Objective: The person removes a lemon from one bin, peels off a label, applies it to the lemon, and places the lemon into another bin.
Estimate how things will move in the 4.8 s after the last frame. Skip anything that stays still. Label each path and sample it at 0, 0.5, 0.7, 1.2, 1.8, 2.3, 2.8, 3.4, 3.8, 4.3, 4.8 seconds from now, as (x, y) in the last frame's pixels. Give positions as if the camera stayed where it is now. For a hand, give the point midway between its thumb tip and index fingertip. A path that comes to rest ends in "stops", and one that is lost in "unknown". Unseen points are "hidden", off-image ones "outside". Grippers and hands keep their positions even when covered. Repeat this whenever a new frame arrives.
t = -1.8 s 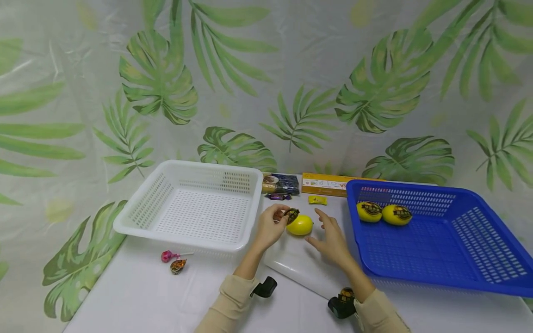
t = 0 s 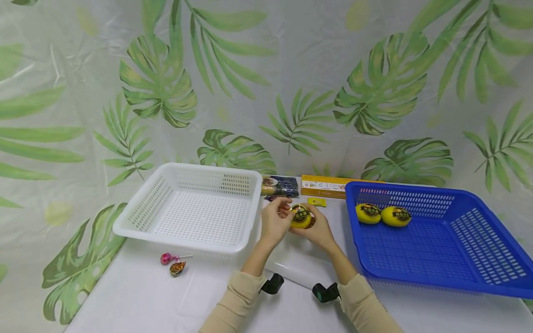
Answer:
yellow lemon: (301, 217) (298, 217) (297, 216) (295, 218) (294, 218) (294, 217) (294, 218) (296, 220) (296, 223) (297, 225) (305, 228)
black and gold sticker label: (301, 214) (298, 213) (295, 212) (291, 216) (290, 215) (296, 214) (298, 218) (298, 221) (298, 223) (302, 226) (311, 229)
left hand: (295, 207) (304, 210) (306, 210) (300, 206) (299, 208) (304, 207) (298, 207) (293, 207) (294, 209) (298, 213) (292, 206)
right hand: (298, 216) (300, 215) (300, 214) (299, 220) (298, 220) (300, 218) (298, 220) (299, 222) (300, 224) (301, 226) (308, 227)

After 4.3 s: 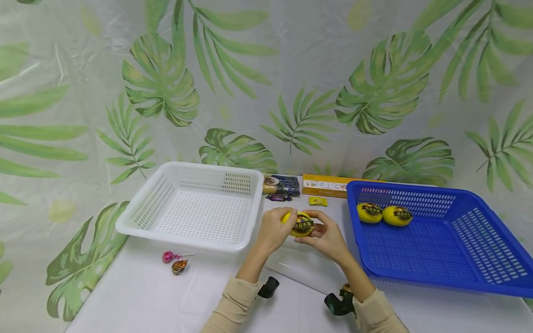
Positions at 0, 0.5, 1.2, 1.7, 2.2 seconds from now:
yellow lemon: (298, 224) (307, 227) (374, 210) (412, 192) (424, 202)
black and gold sticker label: (303, 225) (312, 227) (383, 209) (421, 191) (431, 202)
left hand: (299, 212) (293, 205) (348, 222) (362, 226) (362, 226)
right hand: (302, 225) (309, 226) (374, 209) (410, 193) (420, 201)

